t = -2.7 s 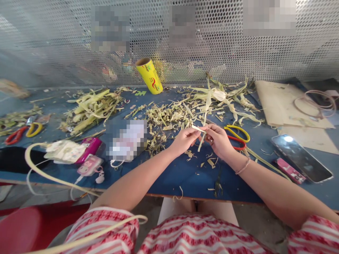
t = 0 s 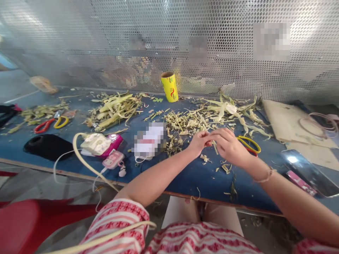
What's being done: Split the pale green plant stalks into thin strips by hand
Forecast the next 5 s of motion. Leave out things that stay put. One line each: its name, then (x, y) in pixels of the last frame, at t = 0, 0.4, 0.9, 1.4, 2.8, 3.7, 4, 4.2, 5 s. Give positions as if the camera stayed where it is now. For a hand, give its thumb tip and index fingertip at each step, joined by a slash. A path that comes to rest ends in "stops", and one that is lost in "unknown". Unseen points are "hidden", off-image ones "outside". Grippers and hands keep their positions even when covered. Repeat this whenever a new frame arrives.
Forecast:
pale green plant strip: (213, 141) (212, 141) (216, 143) stops
right hand: (215, 142)/(202, 139) (215, 150)/(210, 147) (220, 143)/(218, 143) (222, 138)/(222, 141) (221, 143)/(220, 145) (218, 139)/(225, 147) (220, 138)/(220, 141) (223, 136)/(218, 130) (222, 141)/(219, 144)

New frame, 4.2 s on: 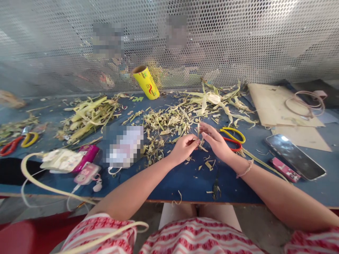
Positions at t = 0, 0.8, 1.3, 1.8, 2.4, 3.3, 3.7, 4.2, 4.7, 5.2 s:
right hand: (202, 132)/(197, 126) (199, 139)/(198, 142) (197, 143)/(199, 142) (198, 143)/(200, 145) (199, 138)/(201, 139) (200, 137)/(198, 136) stops

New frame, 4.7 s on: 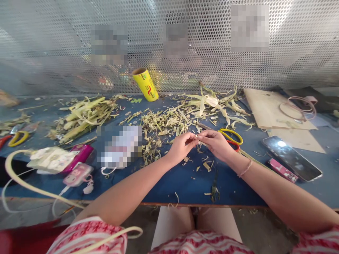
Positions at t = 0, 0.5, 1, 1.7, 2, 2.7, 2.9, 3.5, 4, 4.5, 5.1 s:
left hand: (199, 142)/(197, 141) (200, 143)/(198, 141) (199, 143)/(199, 142) (199, 142)/(196, 140) (199, 144)/(198, 141) (201, 146)/(200, 141) (201, 146)/(201, 141) (202, 147)/(201, 142) (201, 148)/(198, 143) (203, 152)/(198, 142) (206, 154)/(199, 146)
right hand: (197, 137)/(199, 138) (198, 136)/(198, 136) (198, 136)/(199, 135) (200, 131)/(201, 135) (198, 133)/(202, 140) (198, 133)/(201, 137) (199, 134)/(197, 135) (197, 135)/(199, 138) (197, 135)/(200, 137) (199, 131)/(205, 138) (203, 128)/(208, 136)

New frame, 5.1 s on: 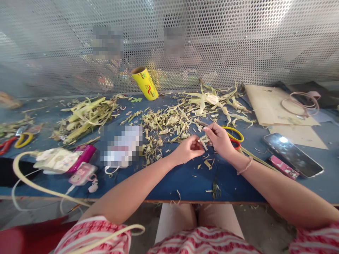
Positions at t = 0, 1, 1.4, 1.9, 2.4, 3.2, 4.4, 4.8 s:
pale green plant strip: (203, 140) (194, 137) (197, 139) (196, 138) (194, 137) (195, 138) (193, 135) (195, 137)
left hand: (206, 152)/(200, 144) (192, 130)/(191, 136) (193, 134)/(192, 139) (189, 131)/(188, 135) (185, 130)/(185, 134) (189, 133)/(188, 135) (193, 131)/(190, 138) (194, 133)/(191, 140)
right hand: (203, 127)/(209, 134) (194, 133)/(197, 139) (200, 125)/(202, 132) (201, 125)/(201, 129) (203, 123)/(199, 130) (196, 132)/(197, 140) (194, 136)/(199, 141) (196, 130)/(202, 137)

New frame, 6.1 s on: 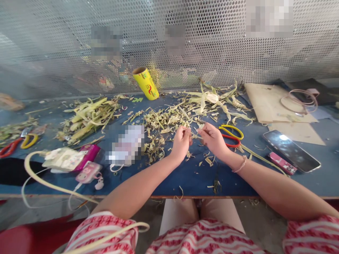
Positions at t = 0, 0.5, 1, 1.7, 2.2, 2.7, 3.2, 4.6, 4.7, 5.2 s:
pale green plant strip: (195, 135) (194, 136) (196, 135) (200, 137) (203, 142) (197, 137) stops
left hand: (192, 126)/(187, 133) (191, 125)/(187, 133) (194, 127)/(189, 134) (200, 133)/(202, 132) (201, 139)/(200, 140) (196, 132)/(194, 135) (197, 133)/(192, 135) (200, 137)/(198, 137) (201, 138)/(198, 137) (198, 135)/(195, 136)
right hand: (197, 129)/(204, 136) (197, 132)/(203, 138) (199, 127)/(205, 133) (201, 127)/(206, 132) (200, 129)/(205, 134) (205, 129)/(201, 128) (202, 136)/(200, 130) (199, 134)/(203, 136) (199, 134)/(203, 136) (204, 133)/(202, 132)

